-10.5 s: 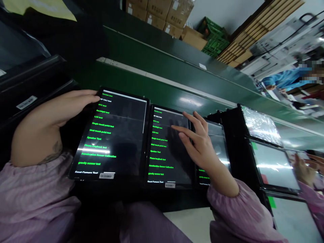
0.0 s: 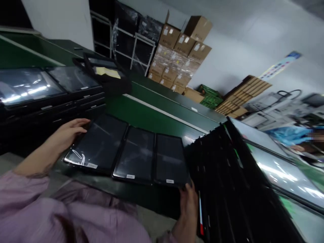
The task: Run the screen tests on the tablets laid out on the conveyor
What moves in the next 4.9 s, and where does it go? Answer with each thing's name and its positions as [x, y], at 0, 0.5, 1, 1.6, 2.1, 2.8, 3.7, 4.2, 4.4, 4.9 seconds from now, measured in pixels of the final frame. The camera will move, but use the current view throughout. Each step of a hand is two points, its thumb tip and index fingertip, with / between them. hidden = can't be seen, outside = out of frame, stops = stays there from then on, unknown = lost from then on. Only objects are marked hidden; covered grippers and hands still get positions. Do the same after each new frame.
black tablet with mountain lock screen: [99, 142] [113, 142] [111, 141] [111, 141] [111, 141] [111, 141] [114, 130] [115, 128] [115, 128] [117, 126]
black tablet with road lock screen: [136, 154] [139, 153] [139, 153] [139, 153] [139, 153] [139, 153] [142, 144] [141, 140] [142, 140] [142, 138]
black tablet with fox lock screen: [171, 159] [167, 164] [168, 168] [169, 163] [169, 163] [169, 163] [172, 161] [169, 154] stops
left hand: [86, 130]/[89, 122] [135, 130]/[135, 125] [132, 129]/[129, 125] [134, 128]/[131, 126] [139, 126]/[138, 130] [137, 128]/[137, 130] [109, 122]/[106, 121] [110, 123]/[108, 116] [110, 125]/[106, 115] [109, 121]/[107, 114]
right hand: [187, 183]/[182, 176] [174, 153]/[178, 152] [178, 154]/[181, 155] [177, 152]/[183, 151] [151, 146]/[156, 146] [151, 141]/[155, 142] [184, 164]/[183, 163] [149, 148]/[145, 148] [156, 146]/[156, 141] [171, 156]/[168, 156]

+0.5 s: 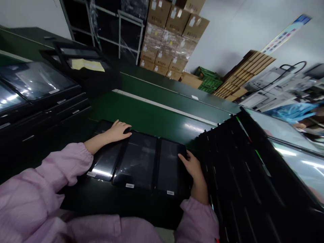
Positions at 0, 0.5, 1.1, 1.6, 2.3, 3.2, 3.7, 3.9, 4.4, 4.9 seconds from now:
black tablet with mountain lock screen: [105, 153] [103, 151] [103, 151] [103, 151] [103, 151] [105, 137] [106, 134] [106, 133] [108, 132] [108, 131]
black tablet with road lock screen: [137, 161] [137, 161] [137, 161] [137, 161] [137, 161] [140, 149] [139, 146] [140, 145] stops
black tablet with fox lock screen: [172, 167] [173, 171] [174, 167] [174, 167] [174, 167] [176, 161] [173, 156] stops
left hand: [131, 133]/[131, 126] [127, 132]/[123, 127] [129, 130]/[126, 127] [134, 128]/[134, 131] [133, 130]/[133, 132] [97, 128]/[95, 125] [99, 129]/[96, 119] [99, 130]/[94, 118] [97, 126]/[94, 117] [98, 125]/[96, 119]
right hand: [178, 154]/[182, 150] [183, 154]/[186, 154] [183, 154]/[189, 150] [152, 151]/[157, 149] [151, 145]/[156, 143] [190, 166]/[188, 162] [150, 155]/[145, 155] [157, 151]/[157, 144] [176, 161]/[172, 160] [178, 159]/[176, 157]

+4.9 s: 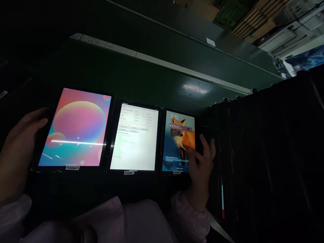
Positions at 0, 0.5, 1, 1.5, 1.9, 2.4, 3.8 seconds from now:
black tablet with mountain lock screen: [76, 128] [78, 128] [82, 130] [84, 131] [83, 135] [86, 133] [83, 130]
black tablet with road lock screen: [135, 138] [134, 138] [134, 143] [131, 144] [131, 144] [131, 144] [137, 139]
left hand: [52, 121]/[46, 108] [56, 124]/[51, 111] [60, 131]/[53, 115] [80, 163]/[50, 121] [77, 153]/[42, 119] [67, 140]/[48, 123] [58, 130]/[53, 119]
right hand: [188, 149]/[184, 144] [193, 150]/[187, 145] [173, 158]/[166, 156] [176, 158]/[169, 156] [174, 160]/[166, 158] [178, 162]/[169, 160] unknown

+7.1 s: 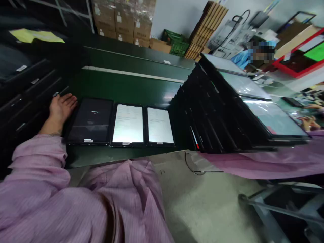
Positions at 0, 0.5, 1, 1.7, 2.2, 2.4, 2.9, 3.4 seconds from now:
black tablet with mountain lock screen: [92, 121] [92, 121] [92, 121] [92, 121] [89, 120] [89, 119] [92, 117] [98, 117]
black tablet with road lock screen: [129, 124] [129, 124] [129, 124] [129, 124] [128, 130] [128, 130] [129, 132] [127, 134]
black two-compartment tray: hidden hidden outside [129, 76] stops
left hand: [62, 92]/[71, 102] [67, 95]/[74, 98] [65, 100]/[74, 102] [70, 101]/[78, 103] [80, 104]/[80, 102] [82, 106]/[81, 103] [101, 110]/[94, 101] [116, 105]/[113, 102]

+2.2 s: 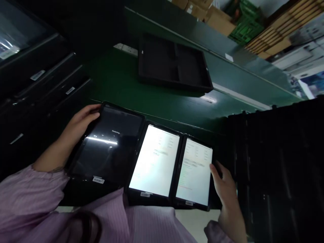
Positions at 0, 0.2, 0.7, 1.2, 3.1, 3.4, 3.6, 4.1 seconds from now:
black tablet with mountain lock screen: [109, 144] [109, 143] [115, 151] [123, 146] [166, 34] [163, 51] [162, 51] [169, 59]
black tablet with road lock screen: [155, 161] [154, 158] [153, 157] [149, 155] stops
black tablet with fox lock screen: [195, 171] [194, 169] [196, 171] [198, 168] [221, 49] [192, 61] [190, 62] [199, 69]
left hand: [101, 112]/[101, 105] [102, 115]/[102, 106] [129, 132]/[120, 110] [149, 122]/[145, 112] [152, 46]/[149, 39] [151, 61]/[150, 54] [153, 61]/[150, 48] [125, 95]/[129, 95]
right hand: [210, 163]/[213, 161] [207, 165]/[211, 160] [210, 160]/[213, 152] [212, 159]/[215, 151] [223, 60]/[221, 62] [196, 71]/[197, 72] [194, 70]/[198, 69] [184, 163]/[176, 159]

